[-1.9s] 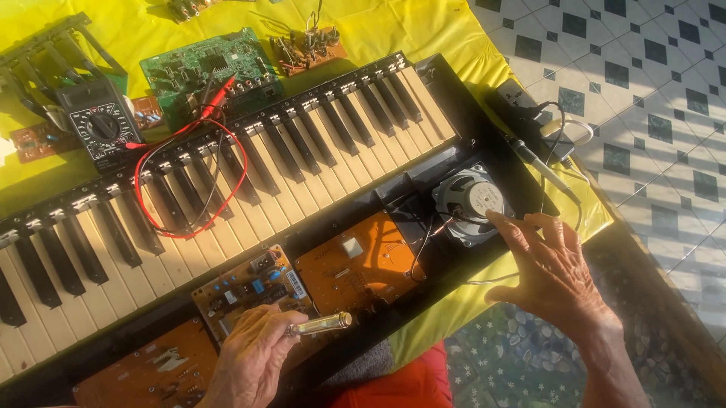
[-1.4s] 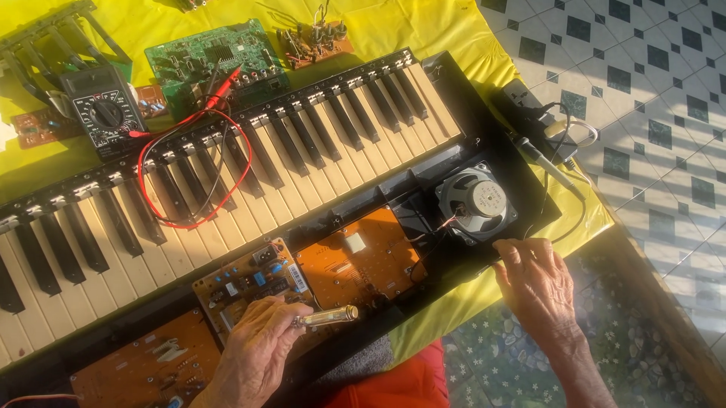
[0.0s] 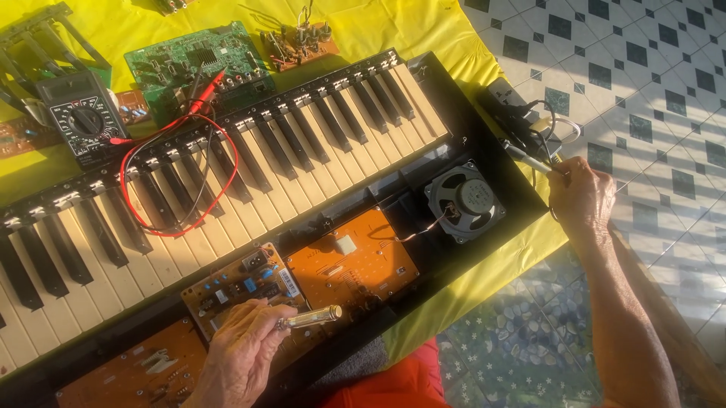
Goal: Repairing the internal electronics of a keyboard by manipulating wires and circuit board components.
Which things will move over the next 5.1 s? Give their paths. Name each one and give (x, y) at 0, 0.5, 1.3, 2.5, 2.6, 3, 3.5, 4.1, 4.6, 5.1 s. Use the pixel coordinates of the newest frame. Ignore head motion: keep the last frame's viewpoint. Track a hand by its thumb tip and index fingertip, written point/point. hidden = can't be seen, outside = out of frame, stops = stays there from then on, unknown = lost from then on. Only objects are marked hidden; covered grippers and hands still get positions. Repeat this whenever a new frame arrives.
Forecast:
screwdriver with clear handle and gold cap: (309, 318) (308, 317) (304, 314) (306, 319) (310, 318) (416, 314) (372, 246) (326, 248) (316, 249) (323, 248)
soldering iron with grey cord: (538, 163) (529, 170) (537, 176) stops
left hand: (290, 327)/(295, 314) (288, 328)/(293, 312) (288, 324)/(291, 309) (286, 328)/(292, 311) (291, 326)/(299, 313) (377, 309)/(385, 292) (356, 262)/(357, 243) (285, 264)/(298, 257) (283, 264)/(292, 259) (301, 257)/(297, 259)
right hand: (560, 173)/(557, 175) (531, 181)/(535, 196) (546, 205)/(536, 200) (540, 223)/(537, 212) (554, 214)/(551, 198) (389, 331)/(385, 281) (349, 257)/(353, 234) (309, 259)/(306, 249) (294, 258)/(295, 248) (299, 251)/(307, 247)

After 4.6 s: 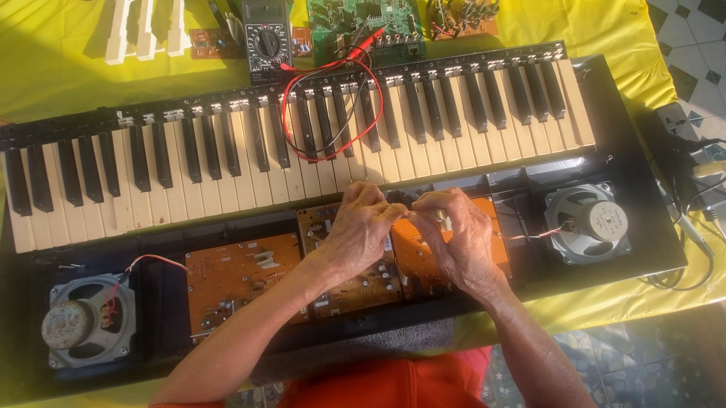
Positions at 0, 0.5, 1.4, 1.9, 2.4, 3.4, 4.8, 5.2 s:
screwdriver with clear handle and gold cap: (429, 215) (434, 217) (394, 222) (380, 203) hidden hidden (413, 191) (405, 191)
left hand: (387, 220)/(398, 218) (403, 220)/(400, 220) (386, 212)/(399, 215) (376, 204)/(386, 217) (385, 197)/(381, 215) (413, 216)/(396, 218) (409, 212)/(392, 214) (413, 214)/(390, 216)
right hand: (413, 215)/(419, 206) (416, 211)/(428, 209) (410, 210)/(407, 208) (382, 194)/(381, 223) (361, 198)/(374, 226) (395, 167)/(381, 189) (386, 206)/(381, 183) (384, 214)/(395, 184)

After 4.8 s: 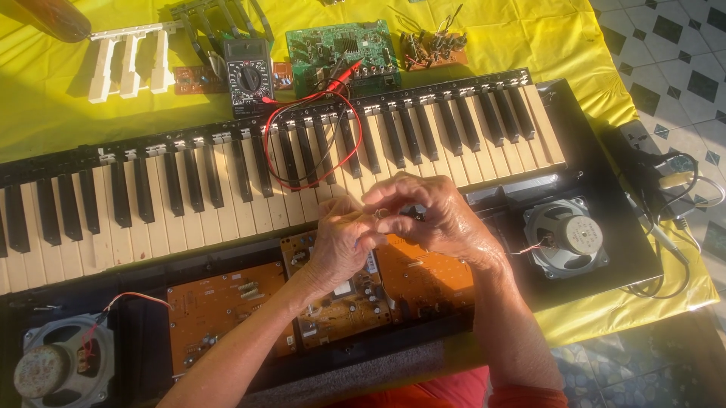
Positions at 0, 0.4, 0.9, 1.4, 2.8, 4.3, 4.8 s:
screwdriver with clear handle and gold cap: (395, 213) (387, 213) (390, 213) (395, 213) (401, 228) (443, 290) (439, 290)
left hand: (392, 234)/(376, 236) (396, 235)/(375, 237) (395, 239)/(377, 235) (393, 242)/(377, 234) (380, 235)/(375, 239) (372, 230)/(370, 243) (372, 224)/(370, 241)
right hand: (367, 229)/(362, 206) (367, 236)/(376, 206) (367, 227)/(359, 205) (368, 230)/(367, 213) (391, 238)/(388, 217) (427, 290)/(435, 276) (423, 290)/(429, 274)

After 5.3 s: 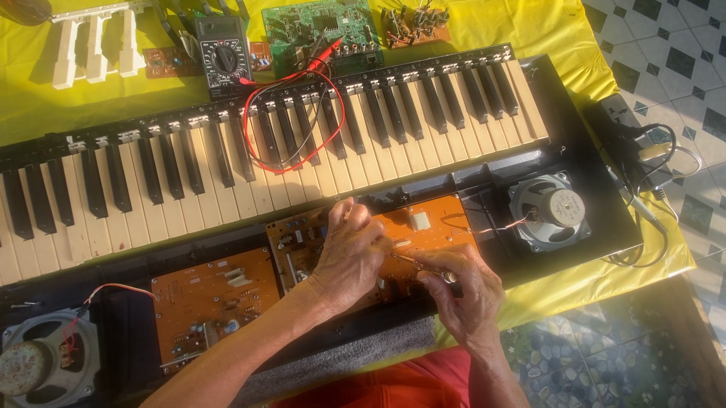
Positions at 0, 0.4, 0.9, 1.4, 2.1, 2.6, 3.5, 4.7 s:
screwdriver with clear handle and gold cap: (434, 270) (431, 268) (414, 260) (412, 254) (412, 236) (411, 246) (411, 242) (407, 246)
left hand: (374, 244)/(379, 249) (387, 259)/(396, 254) (412, 272)/(418, 258) (414, 256)/(405, 260) (408, 249)/(391, 255) (410, 251)/(392, 256) (401, 256)/(390, 254) (398, 261)/(387, 257)
right hand: (421, 274)/(426, 256) (415, 275)/(421, 256) (397, 261)/(407, 256) (421, 265)/(409, 245) (394, 245)/(416, 230) (397, 251)/(403, 233) (413, 238)/(402, 231) (407, 244)/(397, 225)

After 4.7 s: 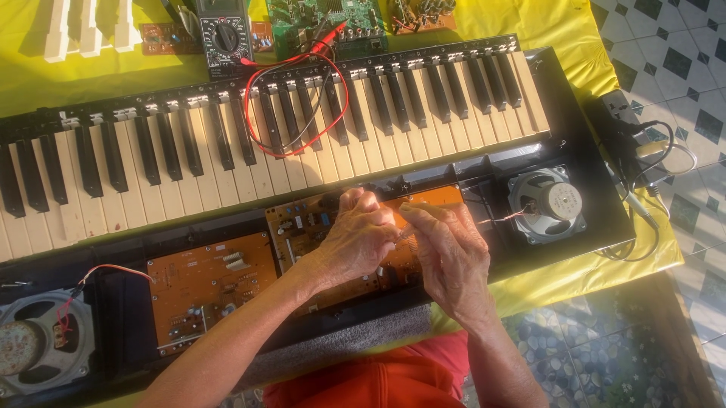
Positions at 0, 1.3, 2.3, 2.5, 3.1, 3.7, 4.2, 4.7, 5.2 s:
screwdriver with clear handle and gold cap: (411, 231) (408, 280) (402, 275) (400, 272) (399, 275) (410, 275) (405, 272) (401, 275) (409, 279)
left hand: (396, 248)/(386, 244) (385, 234)/(377, 248) (375, 230)/(375, 246) (383, 260)/(401, 265) (413, 295)/(408, 279) (417, 288)/(395, 284) (415, 292)/(392, 282) (409, 286)/(407, 278) (411, 283)/(393, 281)
right hand: (412, 229)/(401, 210) (408, 285)/(411, 269) (401, 285)/(398, 271) (399, 282)/(398, 271) (390, 288)/(397, 256) (394, 283)/(414, 264) (388, 290)/(408, 261) (389, 286)/(387, 263) (391, 287)/(400, 264)

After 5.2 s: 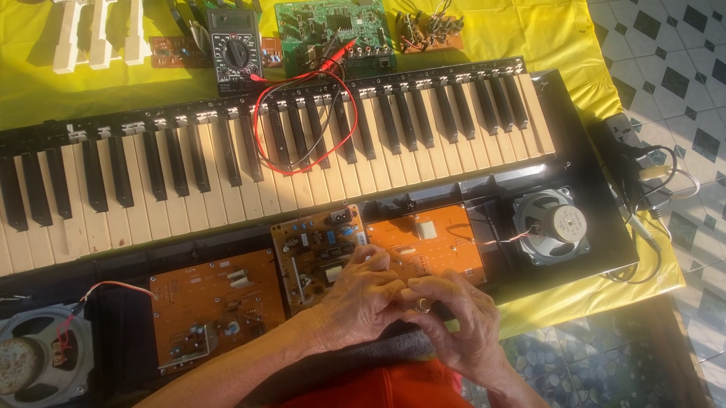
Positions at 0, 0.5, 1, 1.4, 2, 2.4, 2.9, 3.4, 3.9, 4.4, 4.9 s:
screwdriver with clear handle and gold cap: (419, 304) (409, 303) (411, 295) (415, 294) (406, 303) (403, 300) (402, 299) (404, 300) (415, 305) (416, 308) (414, 312)
left hand: (420, 307)/(401, 303) (411, 306)/(389, 309) (416, 304)/(400, 301) (408, 300)/(389, 304) (387, 302)/(374, 310) (391, 296)/(373, 312) (392, 294)/(386, 310) (392, 300)/(380, 312) (392, 300)/(377, 309) stops
right hand: (402, 313)/(411, 291) (394, 316)/(395, 298) (397, 307)/(404, 285) (399, 308)/(409, 280) (404, 304)/(405, 292) (405, 306)/(404, 295) (403, 310)/(399, 295) (405, 308)/(397, 282) (416, 302)/(429, 290) (420, 303)/(425, 294) (416, 308)/(419, 310)

